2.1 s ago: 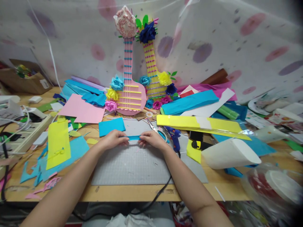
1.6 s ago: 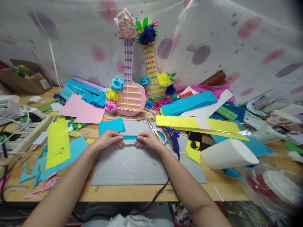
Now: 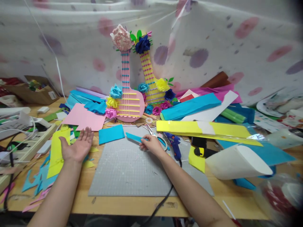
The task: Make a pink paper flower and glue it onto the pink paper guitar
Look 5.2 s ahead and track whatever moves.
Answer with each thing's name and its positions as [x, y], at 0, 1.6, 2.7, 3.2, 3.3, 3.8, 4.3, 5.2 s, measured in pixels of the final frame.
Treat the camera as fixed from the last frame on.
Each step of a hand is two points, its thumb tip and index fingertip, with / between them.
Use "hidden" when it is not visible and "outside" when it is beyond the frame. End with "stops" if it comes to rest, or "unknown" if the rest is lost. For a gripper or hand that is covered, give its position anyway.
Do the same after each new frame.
bunch of white glue sticks: hidden hidden [122, 120] [98, 105] [94, 99] [110, 96] [109, 96] [105, 98]
right hand: [140, 140]/[141, 141] [142, 139]/[142, 141] [110, 125]/[116, 128] [116, 119]/[121, 115] [124, 123]/[126, 121] [138, 131]/[138, 133] [138, 131]/[138, 134] [141, 133]/[140, 135]

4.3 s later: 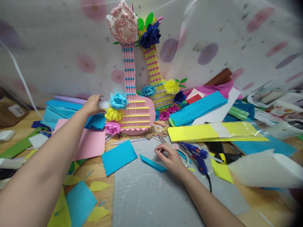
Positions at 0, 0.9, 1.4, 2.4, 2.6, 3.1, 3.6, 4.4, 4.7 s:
narrow folded blue paper strip: [153, 164] [153, 164] [153, 164] [152, 169] [149, 169] [149, 172] [150, 171] [147, 168] [147, 166]
left hand: [104, 111]/[103, 97] [92, 118]/[86, 110] [103, 146]/[101, 140] [152, 171]/[152, 161] [149, 170]/[147, 167] [148, 171]/[146, 170] [145, 172]/[140, 172] [138, 168]/[132, 167] [136, 164]/[130, 164]
right hand: [156, 151]/[155, 153] [158, 151]/[157, 153] [160, 156]/[159, 156] [157, 173]/[153, 167] [156, 174]/[153, 166] [152, 171]/[151, 171] [154, 167]/[153, 168] [157, 162]/[156, 160] [158, 159]/[156, 155]

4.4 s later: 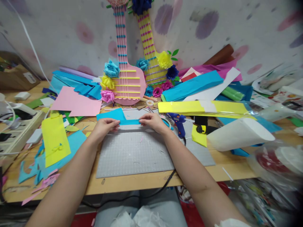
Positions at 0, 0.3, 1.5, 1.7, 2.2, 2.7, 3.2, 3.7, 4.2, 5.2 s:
narrow folded blue paper strip: [129, 122] [130, 121] [133, 113] stops
small blue paper sheet: [111, 116] [111, 116] [112, 115] [113, 115] [97, 108] [135, 124] [133, 125] [132, 125] [131, 126] [136, 125]
left hand: [122, 121]/[119, 124] [121, 119]/[118, 122] [115, 121]/[113, 120] [113, 120]/[112, 120] [89, 110]/[91, 111] [133, 129]/[133, 129] [125, 129]/[124, 130] [124, 127]/[121, 123] [124, 126]/[119, 121] [132, 128]/[130, 126]
right hand: [139, 121]/[139, 121] [140, 118]/[140, 117] [140, 119]/[138, 119] [140, 119]/[138, 119] [139, 119]/[138, 119] [142, 126]/[135, 121] [143, 128]/[142, 127] [143, 124]/[144, 122] [143, 123]/[144, 120] [136, 127]/[144, 122]

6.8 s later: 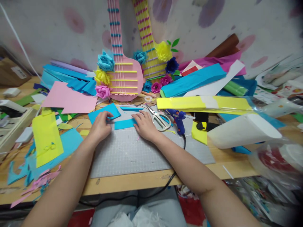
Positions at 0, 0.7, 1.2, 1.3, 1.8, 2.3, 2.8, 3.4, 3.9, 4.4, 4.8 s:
small blue paper sheet: [125, 124] [130, 125] [129, 117] [130, 117] [131, 118] [130, 118] [129, 114] stops
left hand: [109, 125]/[113, 118] [126, 125]/[125, 121] [128, 122]/[122, 118] [128, 123]/[122, 119] [125, 123]/[122, 117] [121, 122]/[119, 117] [120, 122]/[119, 120] [124, 127]/[125, 126] [124, 128]/[125, 125] [125, 125]/[127, 124] [128, 125]/[127, 124]
right hand: [134, 124]/[132, 115] [136, 120]/[133, 118] [136, 122]/[132, 116] [136, 123]/[132, 117] [138, 120]/[135, 122] [133, 130]/[132, 130] [134, 124]/[133, 125] [130, 124]/[132, 124] [129, 123]/[133, 123] stops

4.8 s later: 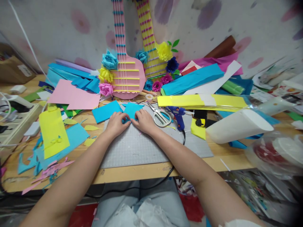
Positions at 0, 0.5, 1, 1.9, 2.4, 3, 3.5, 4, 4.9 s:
small blue paper sheet: [132, 110] [132, 111] [133, 111] [134, 116] stops
left hand: [130, 121]/[129, 120] [130, 122]/[129, 120] [132, 121]/[129, 119] [133, 127]/[133, 117] [132, 127]/[131, 125] [133, 123]/[133, 119] [134, 123]/[132, 120] [134, 123]/[133, 123] [137, 127]/[134, 123]
right hand: [131, 119]/[135, 118] [140, 117]/[137, 115] [135, 119]/[136, 115] [140, 119]/[139, 117] [133, 130]/[135, 126] [143, 124]/[139, 123] [136, 125]/[138, 123] [137, 125]/[138, 123] [141, 123]/[137, 123]

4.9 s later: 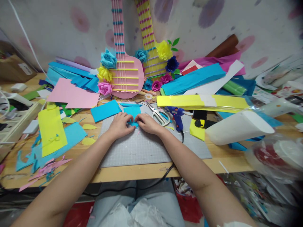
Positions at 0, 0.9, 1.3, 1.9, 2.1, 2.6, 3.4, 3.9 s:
small blue paper sheet: [133, 114] [133, 114] [133, 115] [133, 116] [133, 116] [136, 116] [136, 116] [136, 121]
left hand: [135, 127]/[132, 122] [131, 125]/[132, 122] [124, 122]/[130, 119] [127, 116]/[123, 111] [130, 113]/[124, 106] [134, 120]/[128, 108] [133, 122]/[129, 108] [134, 117]/[128, 104]
right hand: [139, 122]/[135, 122] [135, 127]/[135, 123] [136, 127]/[135, 123] [143, 117]/[139, 113] [144, 118]/[139, 113] [143, 111]/[144, 109] [142, 113]/[145, 105] [140, 116]/[143, 107]

